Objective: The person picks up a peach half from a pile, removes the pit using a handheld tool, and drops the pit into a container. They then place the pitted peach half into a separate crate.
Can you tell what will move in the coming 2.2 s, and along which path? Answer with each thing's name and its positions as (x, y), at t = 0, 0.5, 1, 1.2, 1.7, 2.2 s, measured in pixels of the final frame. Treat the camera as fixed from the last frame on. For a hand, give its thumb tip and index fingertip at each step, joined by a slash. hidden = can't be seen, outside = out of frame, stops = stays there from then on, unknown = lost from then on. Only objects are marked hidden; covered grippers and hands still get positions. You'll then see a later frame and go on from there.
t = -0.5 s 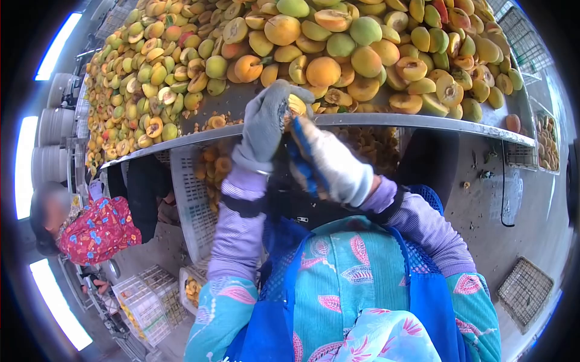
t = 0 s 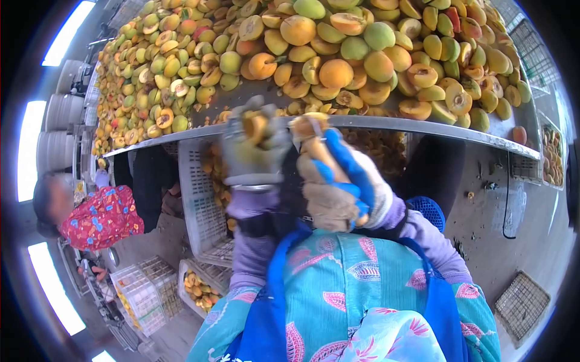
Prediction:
orange peach half: (262, 66) (259, 63) (290, 77) (272, 86) (297, 112) (312, 111)
wooden-handled pitting tool: (321, 154) (335, 112) (315, 74) (318, 54) (313, 121) (312, 129)
left hand: (253, 107)/(268, 104) (265, 69)/(258, 51) (273, 69)/(282, 65) (266, 80)/(262, 66) (288, 95)/(290, 91) (304, 87)/(299, 88)
right hand: (334, 129)/(332, 171) (333, 108)/(327, 127) (292, 71)/(291, 83) (300, 64)/(310, 70) (312, 119)/(317, 127) (308, 123)/(303, 134)

